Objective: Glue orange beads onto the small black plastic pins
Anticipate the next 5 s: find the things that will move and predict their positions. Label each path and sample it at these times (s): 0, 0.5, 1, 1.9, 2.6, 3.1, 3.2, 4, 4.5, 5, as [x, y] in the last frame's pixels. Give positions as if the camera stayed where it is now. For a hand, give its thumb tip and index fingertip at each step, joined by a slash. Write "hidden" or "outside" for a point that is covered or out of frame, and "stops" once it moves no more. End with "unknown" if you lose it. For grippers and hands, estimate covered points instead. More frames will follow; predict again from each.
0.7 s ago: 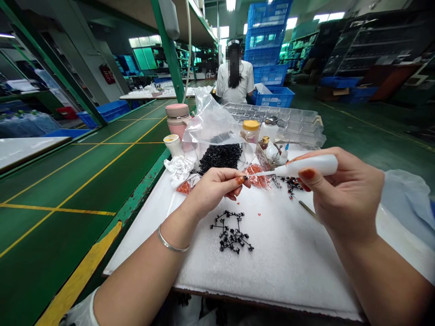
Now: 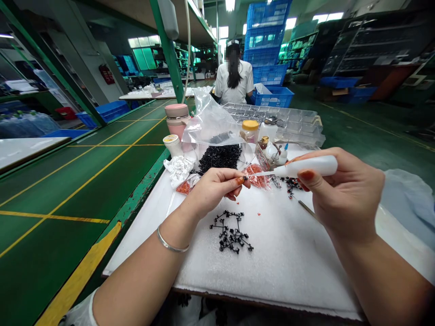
white glue bottle with long nozzle: [309, 167] [309, 167] [317, 156] [246, 200] [288, 176] [295, 175] [294, 177] [288, 178] [282, 184] [280, 183]
small black plastic pin: [245, 178] [245, 178] [242, 176] [193, 143] [238, 169] [249, 179] [251, 181] [255, 185] stops
left hand: [247, 180]/[251, 188] [247, 180]/[252, 187] [245, 177]/[248, 183] [198, 148]/[201, 145] [243, 171]/[246, 177] [251, 180]/[256, 188] [254, 182]/[257, 189] [250, 187]/[258, 194] [248, 187]/[255, 195] [246, 186]/[253, 195]
right hand: [293, 168]/[295, 166] [294, 168]/[297, 165] [315, 154]/[309, 154] [243, 201]/[239, 202] [259, 183]/[260, 178] [265, 181]/[264, 176] [264, 184]/[266, 181] [259, 181]/[261, 186] [258, 183]/[259, 190] [256, 183]/[258, 189]

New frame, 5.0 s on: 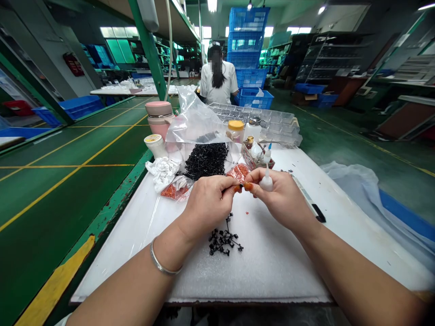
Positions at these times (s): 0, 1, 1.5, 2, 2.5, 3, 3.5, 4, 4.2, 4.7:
white glue bottle with long nozzle: [266, 181] [264, 179] [266, 178] [266, 179] [275, 187] [269, 190] [273, 189] [275, 187] [275, 186] [273, 189]
left hand: [234, 187]/[241, 195] [232, 184]/[242, 190] [231, 184]/[239, 191] [232, 184]/[239, 190] [243, 183]/[243, 193] [243, 188]/[243, 196] [244, 186]/[245, 194] [248, 183]/[246, 194] [248, 182]/[247, 194] [245, 179]/[247, 193]
right hand: [244, 183]/[246, 189] [240, 181]/[246, 187] [241, 181]/[241, 188] [239, 182]/[241, 187] [246, 181]/[242, 177] [250, 186]/[242, 185] [248, 184]/[242, 179] stops

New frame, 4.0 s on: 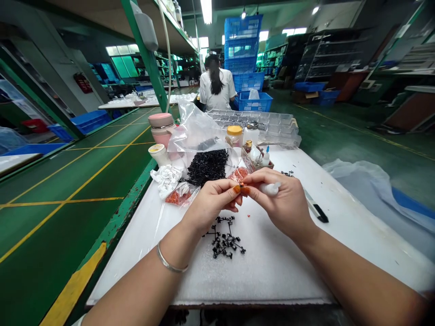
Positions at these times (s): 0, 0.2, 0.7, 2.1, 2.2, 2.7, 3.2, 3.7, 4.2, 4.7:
white glue bottle with long nozzle: [271, 189] [271, 189] [270, 192] [277, 146] [306, 138] [319, 156] [339, 148] [294, 136] [275, 165] [265, 177]
small black plastic pin: [241, 185] [242, 185] [241, 186] [233, 177] [234, 177] [237, 179] [236, 178] [228, 176] [233, 177] [235, 177]
thin metal needle tool: hidden hidden hidden [262, 147] [273, 141] [269, 158] [289, 142] [272, 142] hidden hidden
left hand: [245, 187]/[244, 197] [245, 186]/[245, 197] [243, 184]/[246, 197] [233, 179]/[236, 181] [233, 178]/[237, 181] [237, 181]/[239, 185] [237, 181]/[239, 184] [231, 178]/[233, 180] [232, 177]/[236, 183] [235, 179]/[240, 189]
right hand: [244, 186]/[241, 185] [245, 186]/[243, 185] [247, 189]/[242, 185] [268, 146]/[267, 147] [281, 136]/[280, 135] [283, 145]/[284, 148] [305, 133]/[305, 138] [279, 136]/[276, 140] [247, 165]/[245, 159] [233, 178]/[234, 177]

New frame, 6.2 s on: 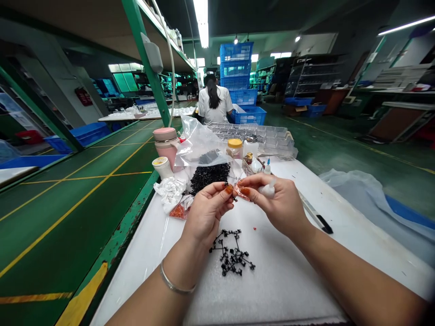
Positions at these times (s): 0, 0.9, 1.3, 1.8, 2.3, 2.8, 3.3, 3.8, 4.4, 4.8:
white glue bottle with long nozzle: [268, 190] [266, 190] [270, 191] [273, 191] [272, 189] [274, 192] [274, 189] [275, 186] stops
small black plastic pin: [232, 192] [233, 186] [234, 186] [234, 187] [234, 186] [235, 186] [235, 185] [237, 186] stops

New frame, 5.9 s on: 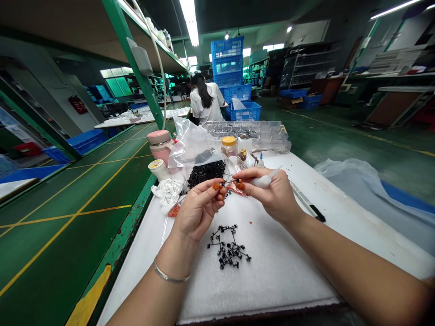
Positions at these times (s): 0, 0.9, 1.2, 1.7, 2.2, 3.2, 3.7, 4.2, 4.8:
white glue bottle with long nozzle: [264, 180] [263, 181] [263, 181] [261, 182] [259, 183] [265, 178] [305, 157] [304, 148] [252, 184]
small black plastic pin: [230, 182] [229, 182] [229, 183] [228, 183] [228, 184] [230, 178] [287, 172] hidden hidden
left hand: [222, 186]/[220, 181] [221, 185]/[220, 180] [221, 186]/[220, 180] [221, 186]/[220, 181] [222, 185]/[222, 181] [219, 183]/[219, 181] [214, 179]/[213, 183] [226, 193]/[226, 195] [232, 223]/[234, 226]
right hand: [236, 184]/[233, 178] [235, 186]/[233, 179] [235, 185]/[233, 179] [234, 185]/[233, 179] [232, 186]/[232, 180] [240, 178]/[239, 175] [289, 168]/[288, 166] [284, 157]/[282, 157] [241, 188]/[236, 189]

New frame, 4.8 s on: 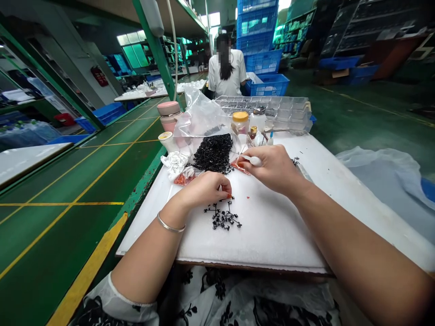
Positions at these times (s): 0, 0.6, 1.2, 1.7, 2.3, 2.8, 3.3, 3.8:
white glue bottle with long nozzle: [254, 160] [253, 162] [257, 158] [252, 163] [264, 154] [259, 155] [251, 152] [251, 154]
small black plastic pin: [229, 198] [228, 175] [229, 163] [232, 167] [230, 163] [231, 164] [228, 160] [225, 158]
left hand: [229, 195]/[231, 198] [228, 167]/[229, 165] [226, 163]/[225, 160] [235, 169]/[232, 168] [231, 165]/[233, 163] [231, 164]/[232, 167] [228, 161]/[231, 164] [226, 161]/[230, 162]
right hand: [242, 163]/[237, 164] [234, 167]/[233, 170] [236, 164]/[232, 163] [237, 166]/[229, 164] [242, 157]/[240, 155] [246, 144]/[247, 134] [234, 159]/[234, 153] [233, 159]/[235, 154]

